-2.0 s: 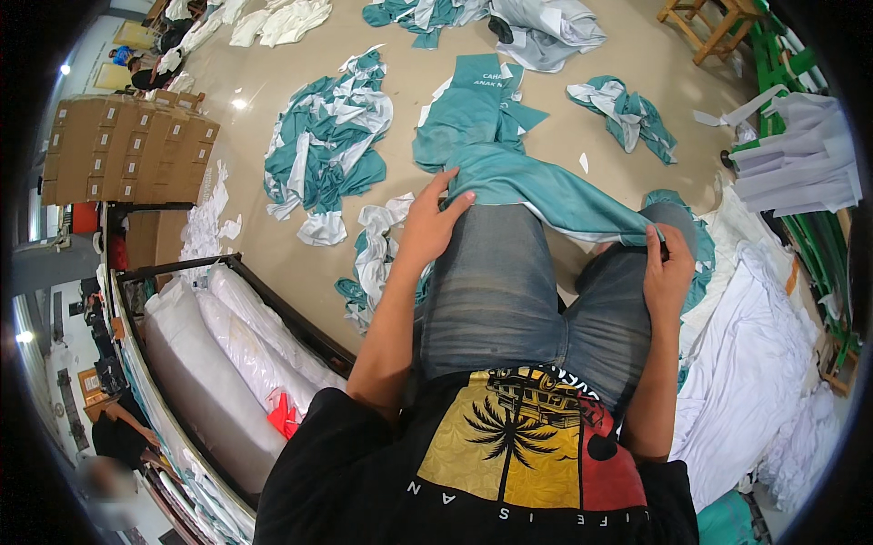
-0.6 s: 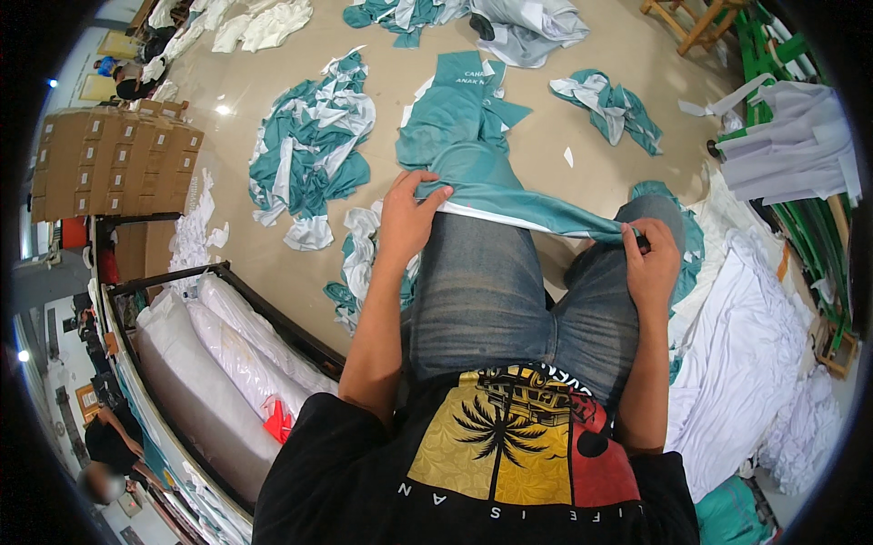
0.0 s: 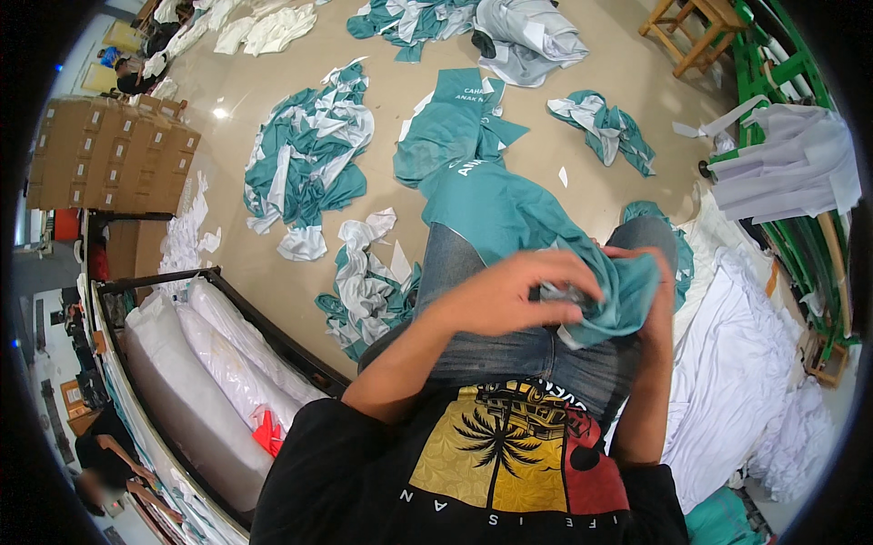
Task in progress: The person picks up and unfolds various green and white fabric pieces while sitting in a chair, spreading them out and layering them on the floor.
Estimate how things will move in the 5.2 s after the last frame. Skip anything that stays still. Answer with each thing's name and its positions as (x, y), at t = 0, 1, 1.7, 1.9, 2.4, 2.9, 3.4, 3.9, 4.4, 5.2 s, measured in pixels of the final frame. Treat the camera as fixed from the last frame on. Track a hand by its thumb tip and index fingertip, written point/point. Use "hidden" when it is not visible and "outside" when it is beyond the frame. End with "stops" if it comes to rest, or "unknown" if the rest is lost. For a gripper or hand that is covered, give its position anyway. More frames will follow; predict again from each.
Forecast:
teal fabric panel with white lettering: hidden (378, 301) (364, 288) (372, 298) (337, 274) (515, 303) (585, 286) (550, 234) (534, 240) (559, 303)
left hand: (578, 317)/(596, 301) (416, 318)/(413, 314) (387, 293)/(385, 292) (366, 286)/(365, 284) (314, 232)/(321, 226) (477, 341)/(483, 276) (387, 269)/(391, 262) (447, 211)/(427, 168) (456, 251)/(423, 245) (485, 251)/(466, 198)
right hand: (634, 262)/(625, 253) (648, 439)/(647, 446) (657, 393)/(653, 397) (679, 342)/(676, 340) (591, 208)/(582, 181) (575, 351)/(583, 328) (808, 345)/(814, 326) (692, 264)/(725, 246) (656, 276)/(657, 269) (621, 283)/(652, 241)

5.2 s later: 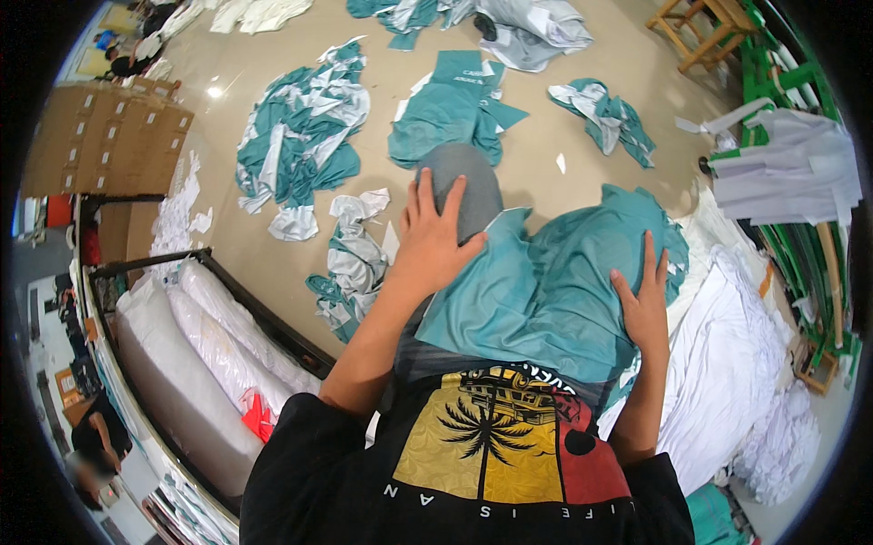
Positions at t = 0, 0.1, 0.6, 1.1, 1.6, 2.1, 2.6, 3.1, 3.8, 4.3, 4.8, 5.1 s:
teal fabric panel with white lettering: (552, 293) (550, 289) (553, 283) (577, 284) (607, 376) hidden hidden hidden hidden hidden hidden hidden
teal and white fabric panel: (355, 252) (355, 252) (355, 252) (355, 252) (355, 252) (355, 252) (351, 259) (418, 390) (576, 349) (599, 216) (583, 201) (562, 241)
left hand: (478, 237)/(460, 181) (475, 237)/(457, 180) (471, 236)/(455, 180) (446, 213)/(442, 168) (378, 275)/(372, 266) (389, 290)/(380, 284) (358, 250)/(358, 244) (408, 388)/(418, 282) (320, 257)/(356, 237) (508, 220)/(521, 186) (319, 143)/(339, 130) (289, 179)/(300, 178)
right hand: (616, 275)/(650, 234) (615, 275)/(649, 232) (608, 282)/(639, 244) (622, 306)/(624, 300) (594, 397)/(595, 395) (655, 344)/(649, 344) (686, 262)/(685, 248) (458, 285)/(441, 215) (781, 390)/(787, 368) (629, 309)/(666, 274) (625, 313)/(635, 302) (580, 352)/(579, 348)

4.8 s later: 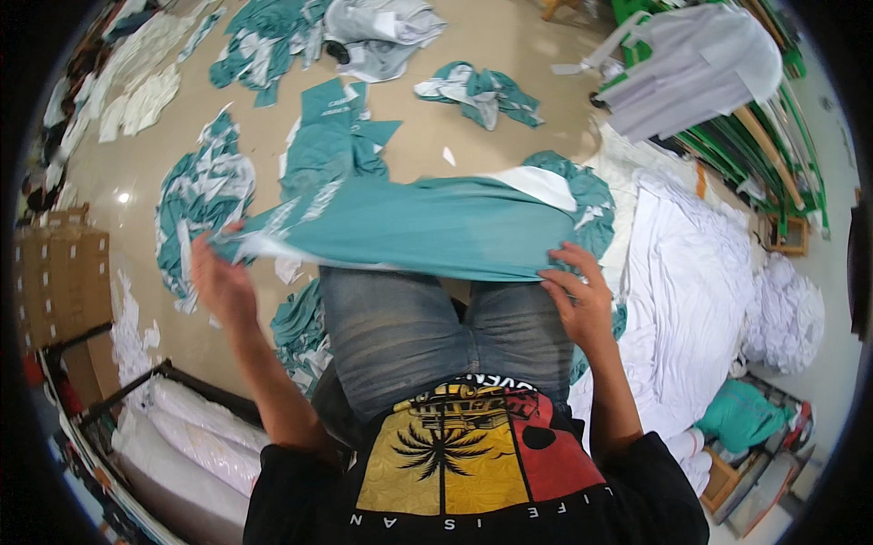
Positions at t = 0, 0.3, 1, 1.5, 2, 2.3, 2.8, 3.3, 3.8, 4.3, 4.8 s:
teal and white fabric panel: (416, 225) (421, 262) (478, 260) (470, 261) (538, 294) (615, 297) hidden hidden hidden hidden hidden
teal and white fabric panel: (297, 316) (297, 316) (297, 316) (297, 316) (297, 316) (297, 316) (297, 316) (299, 321) (248, 308) (115, 500) (363, 424)
left hand: (202, 246)/(215, 226) (197, 283)/(207, 276) (336, 256)/(300, 223) (331, 255)/(320, 222) (487, 329)/(508, 315) (277, 229)/(278, 217) (340, 340)/(337, 337) (353, 323)/(351, 326) (270, 280)/(267, 275) (340, 528)/(359, 517) (371, 465)/(380, 437)
right hand: (547, 287)/(553, 273) (508, 348)/(510, 341) (557, 323)/(573, 312) (530, 355)/(550, 318) (545, 320)/(546, 292) (608, 319)/(612, 319) (613, 310)/(609, 311) (616, 250)/(596, 245) (595, 223)/(596, 219) (358, 369)/(329, 360) (744, 340)/(734, 311)

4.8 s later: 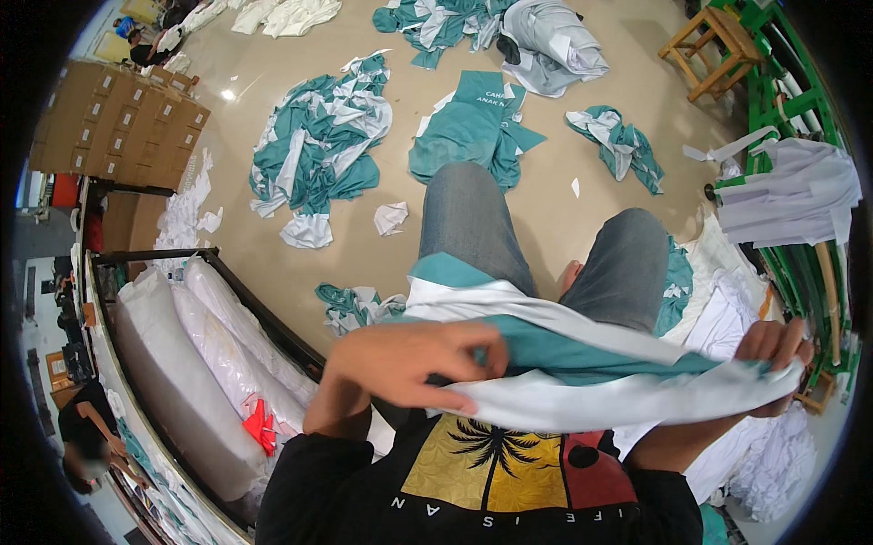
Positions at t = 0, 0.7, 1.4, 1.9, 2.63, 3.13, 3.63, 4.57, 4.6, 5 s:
teal and white fabric panel: (559, 354) (583, 322) (562, 226) (531, 249) (565, 265) (643, 361) hidden hidden hidden hidden
teal fabric panel with white back: hidden hidden hidden hidden hidden hidden (387, 325) (384, 321) (381, 320) (386, 262)
left hand: (467, 420)/(486, 395) (448, 334)/(443, 319) (391, 127)/(407, 124) (435, 283)/(423, 286) (538, 313)/(519, 301) (369, 228)/(371, 217) (392, 333)/(381, 325) (373, 306)/(374, 309) (369, 304)/(370, 306) (404, 216)/(404, 212)
right hand: (785, 399)/(784, 375) (823, 354)/(819, 327) (768, 259)/(769, 245) (652, 292)/(653, 279) (589, 316)/(602, 279) (650, 380)/(654, 382) (651, 406)/(652, 408) (685, 277)/(689, 267) (684, 277)/(690, 267) (650, 269)/(673, 244)

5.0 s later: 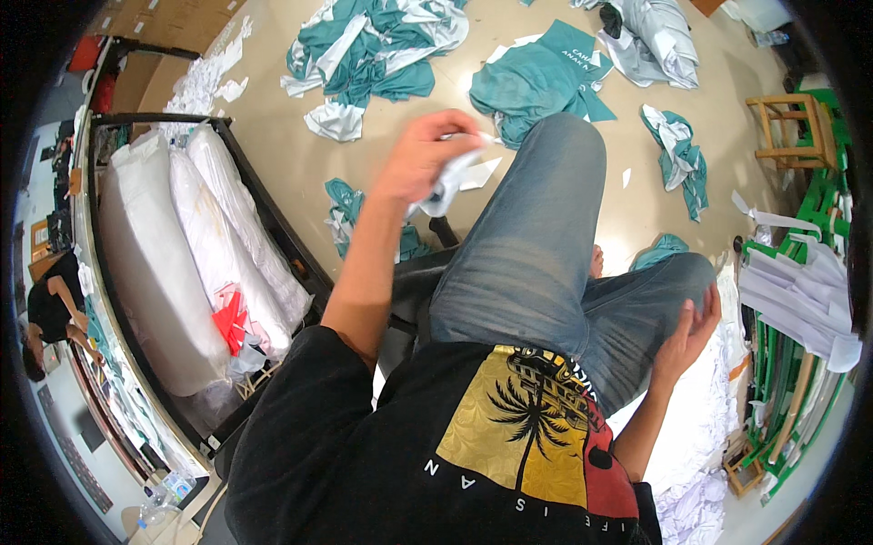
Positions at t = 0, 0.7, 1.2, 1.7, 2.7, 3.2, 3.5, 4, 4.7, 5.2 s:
teal fabric panel with white back: (439, 184) (648, 266) (612, 372) (640, 208) (631, 258) (663, 305) (653, 310) hidden hidden hidden
teal and white fabric panel: hidden (391, 226) (391, 226) (391, 226) (391, 226) (391, 226) (391, 226) (391, 226) (368, 231) (308, 225)
left hand: (479, 141)/(479, 136) (536, 247)/(557, 215) (341, 185)/(396, 168) (563, 208)/(536, 143) (557, 323)/(553, 307) (617, 397)/(612, 376) (621, 298)/(622, 296) (387, 226)/(380, 215) (402, 248)/(396, 247) (349, 208)/(348, 211)
right hand: (689, 299)/(715, 285) (772, 407)/(777, 371) (761, 457)/(773, 440) (679, 328)/(705, 303) (662, 358)/(665, 366) (656, 387)/(662, 367) (672, 368)/(665, 360) (609, 413)/(603, 416) (524, 188)/(522, 188) (667, 289)/(662, 285)

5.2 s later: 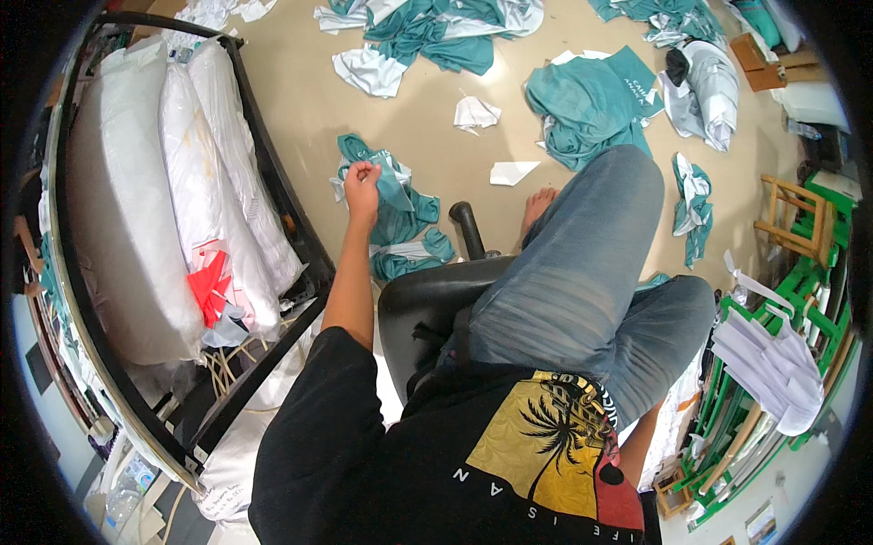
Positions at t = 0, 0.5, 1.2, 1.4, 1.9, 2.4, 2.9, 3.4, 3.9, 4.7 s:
teal and white fabric panel: (391, 202) (651, 238) (700, 372) (706, 378) (665, 370) (772, 392) (775, 387) (757, 408) (748, 338) hidden
left hand: (378, 167)/(375, 170) (682, 307)/(678, 293) (641, 266)/(659, 261) (653, 274)/(662, 264) (762, 273)/(762, 254) (656, 241)/(671, 211) (674, 192)/(649, 190) (653, 456)/(661, 429) (772, 202)/(779, 189) (639, 159)/(622, 161)
right hand: (661, 335)/(656, 330) (709, 354)/(742, 315) (716, 501)/(728, 491) (712, 509)/(724, 501) (710, 474)/(716, 463) (660, 371)/(685, 360) (679, 362)/(683, 360) (645, 416)/(660, 400) (728, 418)/(744, 407) (607, 456)/(607, 443)

